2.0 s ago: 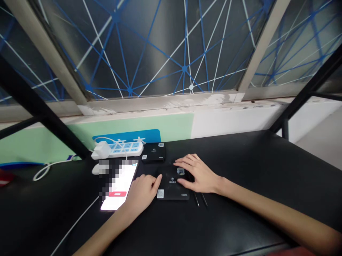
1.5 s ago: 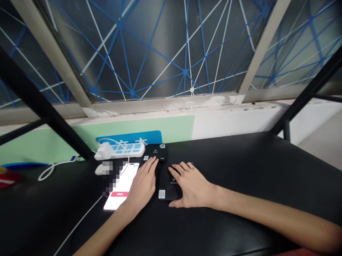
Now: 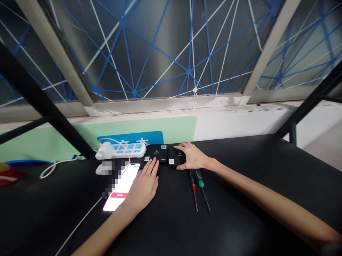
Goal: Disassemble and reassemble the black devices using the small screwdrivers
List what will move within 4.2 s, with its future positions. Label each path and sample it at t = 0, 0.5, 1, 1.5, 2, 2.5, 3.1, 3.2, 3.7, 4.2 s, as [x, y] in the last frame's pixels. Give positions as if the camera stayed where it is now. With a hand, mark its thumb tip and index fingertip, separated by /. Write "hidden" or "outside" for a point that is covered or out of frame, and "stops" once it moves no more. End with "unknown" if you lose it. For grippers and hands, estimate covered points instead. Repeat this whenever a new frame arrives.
black set-top box: [156, 153] [156, 153] [157, 158] [158, 164] [160, 170] [162, 186] [166, 188] [167, 187] [171, 187] [171, 187]
left hand: [157, 176]/[160, 161] [159, 177]/[161, 162] [159, 176]/[162, 165] [160, 176]/[161, 170] [156, 174]/[156, 163] [153, 170]/[154, 167] [158, 172]/[160, 174] [158, 172]/[162, 173] [162, 175]/[166, 171] [164, 177]/[166, 170]
right hand: [178, 169]/[174, 147] [176, 168]/[172, 158] [176, 172]/[171, 157] [175, 167]/[169, 164] [171, 180]/[165, 168] [177, 196]/[170, 183] [176, 200]/[170, 171] [176, 200]/[170, 170] [179, 196]/[173, 168] [180, 200]/[173, 171]

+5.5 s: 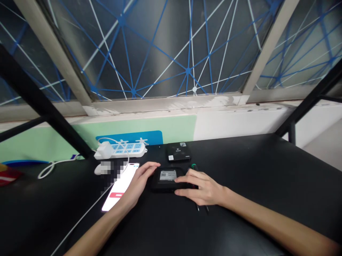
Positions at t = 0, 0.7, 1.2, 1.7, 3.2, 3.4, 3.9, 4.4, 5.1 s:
purple and red screwdriver: [198, 208] [198, 208] [192, 185] [192, 185] [193, 181] [189, 176] [192, 178] [191, 176] [193, 163]
green and black screwdriver: [194, 169] [194, 169] [197, 184] [198, 183] [204, 188] [205, 190] [200, 180] [205, 191] [188, 179]
left hand: [155, 166]/[161, 166] [160, 173]/[164, 169] [161, 175]/[165, 169] stops
right hand: [186, 192]/[177, 193] [192, 165]/[191, 162] [190, 168]/[191, 166] [191, 168]/[189, 166] [184, 176]/[184, 169] [186, 177]/[185, 167] [190, 187]/[182, 170] [188, 177]/[187, 172] [191, 160]/[186, 158]

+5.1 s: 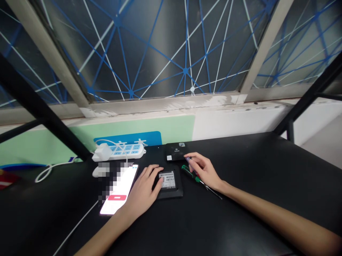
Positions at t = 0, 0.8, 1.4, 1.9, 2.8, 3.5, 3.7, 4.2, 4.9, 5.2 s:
purple and red screwdriver: [192, 164] [193, 173] [193, 175] [193, 174] [204, 158] [193, 162] [191, 165] [188, 163] [176, 162] [176, 160]
right hand: [190, 161]/[185, 158] [193, 173]/[194, 171] [193, 175]/[197, 175] [192, 174]/[196, 175] [208, 146]/[201, 156] [192, 158]/[188, 163] [190, 162]/[185, 167] [185, 162]/[182, 167] [173, 169]/[176, 168] [174, 167]/[176, 169]

